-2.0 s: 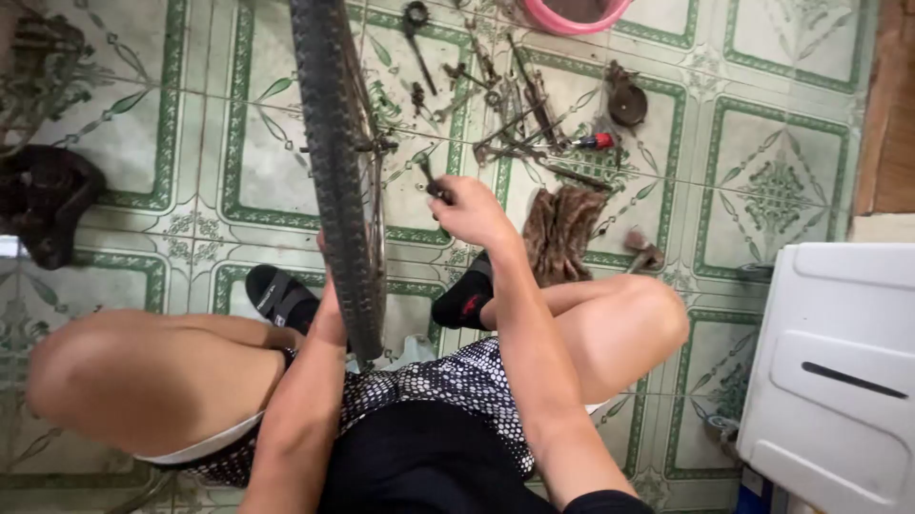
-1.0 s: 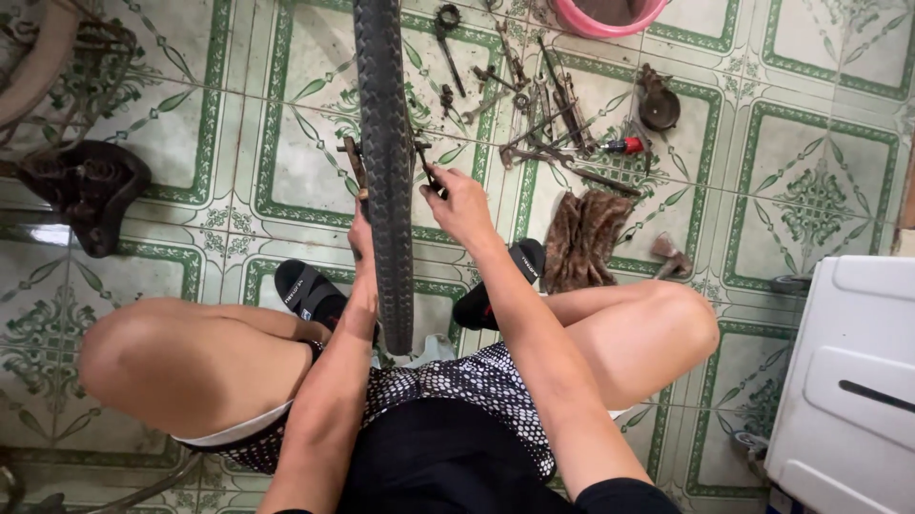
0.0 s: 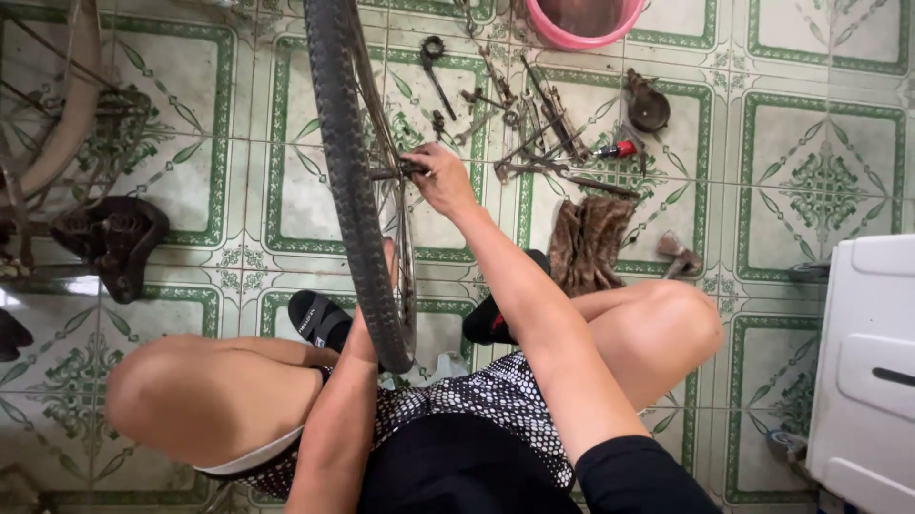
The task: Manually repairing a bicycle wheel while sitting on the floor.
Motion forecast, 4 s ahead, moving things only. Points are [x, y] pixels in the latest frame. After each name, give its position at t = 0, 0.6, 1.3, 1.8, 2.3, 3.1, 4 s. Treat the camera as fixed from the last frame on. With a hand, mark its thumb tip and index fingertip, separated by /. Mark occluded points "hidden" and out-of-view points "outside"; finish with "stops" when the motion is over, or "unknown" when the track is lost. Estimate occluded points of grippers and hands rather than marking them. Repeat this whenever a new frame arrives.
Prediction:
bicycle wheel with black tire: [365, 171] [377, 168] [381, 167] [387, 166] [386, 168] [385, 169] [371, 169]
flat open-ended wrench: [416, 168] [457, 172] [420, 138] [411, 134] [409, 129] [419, 147] [423, 188]
left hand: [390, 255]/[387, 251] [384, 225]/[375, 213] [364, 221]/[378, 212] [394, 224]/[380, 213] [391, 226]/[380, 214] [387, 225]/[376, 213] [363, 248]/[380, 251]
right hand: [414, 175]/[402, 152] [449, 182]/[451, 176] [427, 142]/[424, 132] [412, 137]/[414, 136] [413, 133]/[418, 134] [418, 158]/[422, 153] [421, 197]/[423, 183]

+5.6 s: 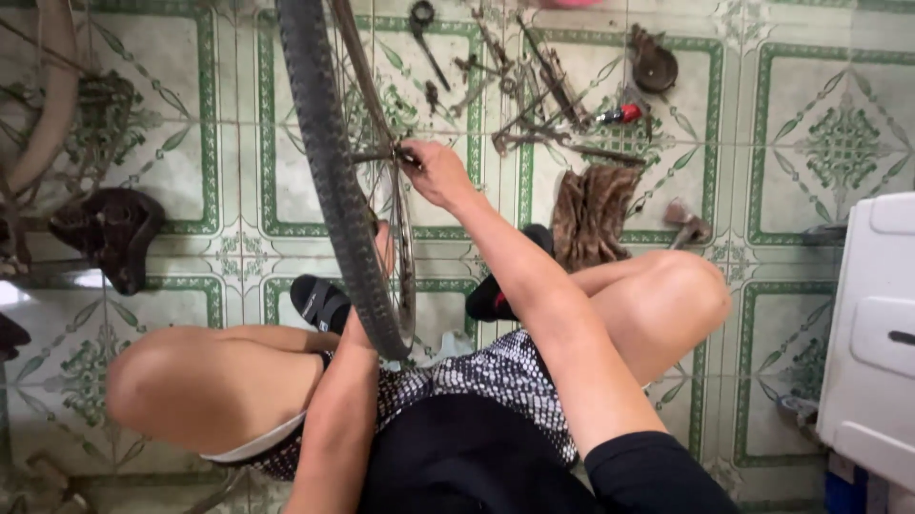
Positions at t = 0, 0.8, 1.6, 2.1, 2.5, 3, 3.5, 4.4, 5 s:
bicycle wheel with black tire: [352, 157] [362, 157] [368, 159] [380, 157] [377, 158] [369, 159] [367, 164] [352, 163] [347, 163]
flat open-ended wrench: [410, 158] [439, 181] [436, 172] [429, 147] [424, 146] [411, 149] [416, 180] [414, 181] [407, 163]
pliers with yellow and black handles: [370, 214] hidden [341, 174] [356, 193] [355, 194] [346, 182] [354, 197] [366, 221] [363, 220]
left hand: [379, 239]/[385, 226] [362, 226]/[375, 235] [359, 213]/[371, 199] [380, 214]/[379, 203] [391, 218]/[374, 204] [375, 218]/[379, 203] [368, 225]/[382, 222] [380, 235]/[403, 225] [362, 221]/[378, 216]
right hand: [405, 161]/[398, 144] [436, 188]/[437, 177] [441, 182]/[437, 180] [431, 156]/[426, 144] [426, 151]/[423, 149] [425, 162]/[430, 163] [418, 196]/[414, 179] [410, 185]/[407, 164] [405, 171]/[399, 147]

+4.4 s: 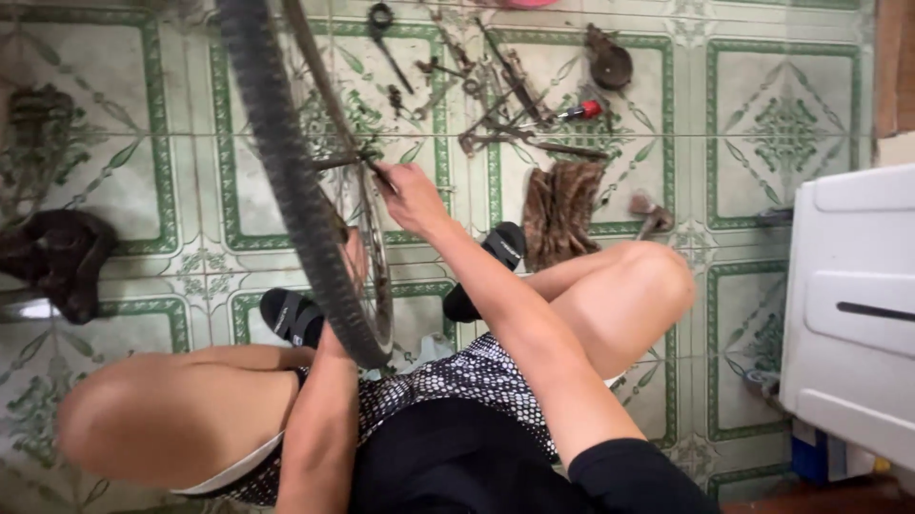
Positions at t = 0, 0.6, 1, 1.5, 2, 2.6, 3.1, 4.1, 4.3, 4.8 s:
bicycle wheel with black tire: [317, 164] [312, 163] [306, 166] [333, 169] [353, 166] [323, 170] [322, 160] [337, 167] stops
flat open-ended wrench: [383, 177] [375, 159] [389, 162] [423, 180] [407, 172] [397, 173] [369, 161] [389, 179] [392, 175] [392, 170]
pliers with yellow and black handles: [337, 223] [334, 221] [328, 222] [330, 213] [332, 203] [352, 235] [341, 221] [315, 191] [313, 189] [309, 186]
left hand: [353, 236]/[376, 224] [333, 222]/[349, 216] [359, 220]/[369, 221] [334, 227]/[346, 214] [369, 226]/[344, 212] [369, 244]/[368, 242] [375, 242]/[375, 246] [357, 227]/[357, 209] [356, 234]/[360, 218] [347, 235]/[364, 240]
right hand: [380, 181]/[375, 160] [373, 167]/[365, 143] [386, 169]/[382, 150] [425, 185]/[420, 177] [408, 172]/[409, 173] [388, 163]/[401, 163] [386, 189]/[394, 185] [383, 191]/[382, 170] [381, 184]/[380, 165] [378, 178]/[379, 161]

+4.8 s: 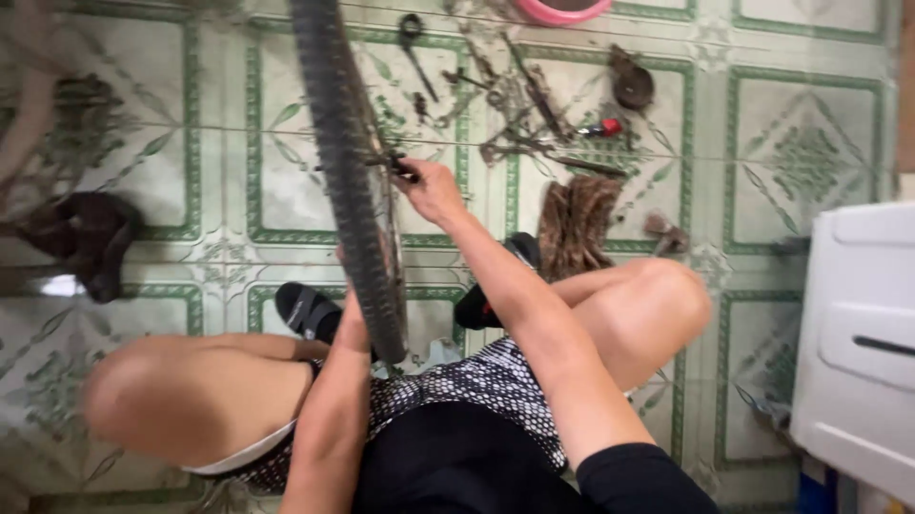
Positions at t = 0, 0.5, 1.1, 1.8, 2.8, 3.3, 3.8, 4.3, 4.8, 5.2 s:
bicycle wheel with black tire: [352, 163] [348, 166] [348, 174] [362, 172] [378, 170] [362, 155] [348, 152] [340, 160] [358, 176] [353, 184]
flat open-ended wrench: [406, 171] [397, 169] [396, 170] [425, 190] [427, 175] [416, 175] [399, 182] [398, 193] [406, 192] [406, 188]
pliers with yellow and black handles: [325, 184] [320, 180] [329, 192] [339, 205] [350, 210] [340, 192] [332, 191] [333, 197] [334, 203] [340, 215]
left hand: [358, 234]/[374, 239] [347, 226]/[358, 213] [351, 231]/[361, 223] [374, 230]/[348, 216] [358, 228]/[368, 226] [372, 221]/[363, 209] [347, 214]/[354, 200] [355, 219]/[362, 216] [357, 228]/[357, 220] [361, 237]/[369, 232]
right hand: [392, 179]/[394, 163] [386, 177]/[384, 162] [391, 175]/[382, 157] [424, 196]/[422, 189] [412, 175]/[425, 179] [417, 177]/[425, 179] [396, 190]/[397, 196] [391, 191]/[384, 188] [396, 203]/[392, 189] [395, 196]/[392, 187]

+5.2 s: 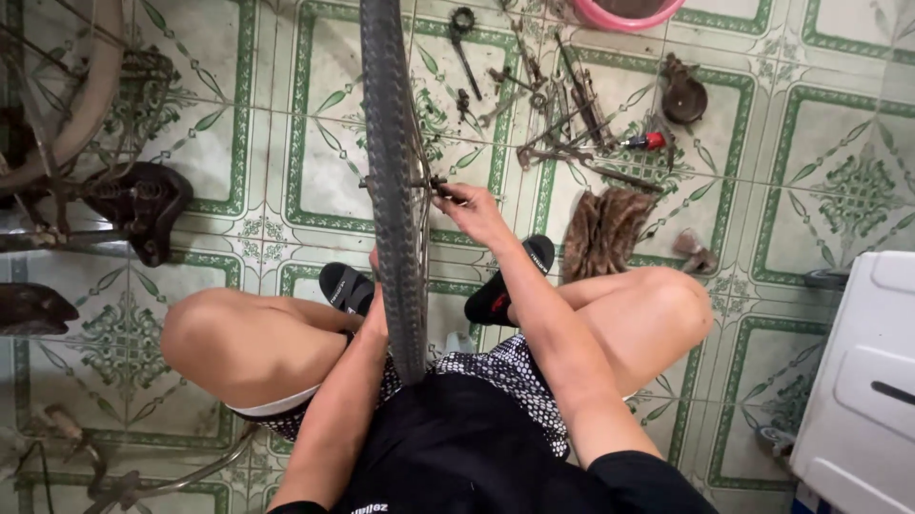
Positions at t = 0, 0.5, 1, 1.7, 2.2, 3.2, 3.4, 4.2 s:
bicycle wheel with black tire: [396, 183] [372, 179] [377, 177] [407, 182] [398, 183] [420, 177] [408, 177] [382, 174]
flat open-ended wrench: [449, 196] [431, 176] [453, 196] [458, 192] [467, 196] [446, 203] [444, 199] [440, 177]
pliers with yellow and black handles: [379, 212] [385, 231] [383, 221] [380, 208] [374, 198] [390, 207] [383, 206] hidden
left hand: [397, 237]/[405, 232] [384, 238]/[399, 233] [373, 239]/[391, 236] [404, 231]/[397, 220] [405, 233]/[398, 216] [392, 219]/[402, 220] [407, 227]/[399, 215] [416, 246]/[413, 245]
right hand: [436, 203]/[434, 192] [430, 180]/[418, 158] [449, 195]/[448, 185] [454, 198]/[461, 200] [450, 190]/[457, 197] [438, 212]/[442, 207] [437, 211]/[438, 196] [436, 184]/[429, 164]

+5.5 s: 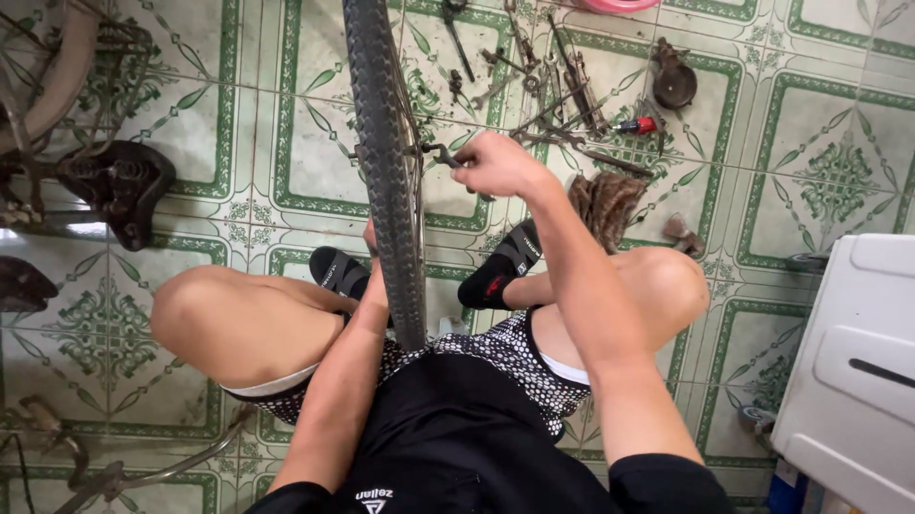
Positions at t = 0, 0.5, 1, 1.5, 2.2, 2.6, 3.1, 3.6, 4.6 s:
flat open-ended wrench: [463, 167] [455, 141] [433, 151] [446, 180] [441, 160] [437, 150] [445, 153] [480, 172] [454, 147]
left hand: [383, 206]/[396, 197] [405, 204]/[397, 191] [386, 200]/[394, 187] [399, 206]/[399, 198] [405, 217]/[414, 220] [384, 216]/[393, 219] [385, 214]/[393, 217] [389, 206]/[388, 198] [409, 213]/[397, 201]
right hand: [456, 173]/[458, 164] [455, 136]/[458, 139] [444, 169]/[450, 166] [440, 187]/[443, 167] [433, 168]/[432, 147] [432, 157]/[427, 134] [437, 157]/[435, 141] [476, 176]/[475, 170] [449, 139]/[462, 144]

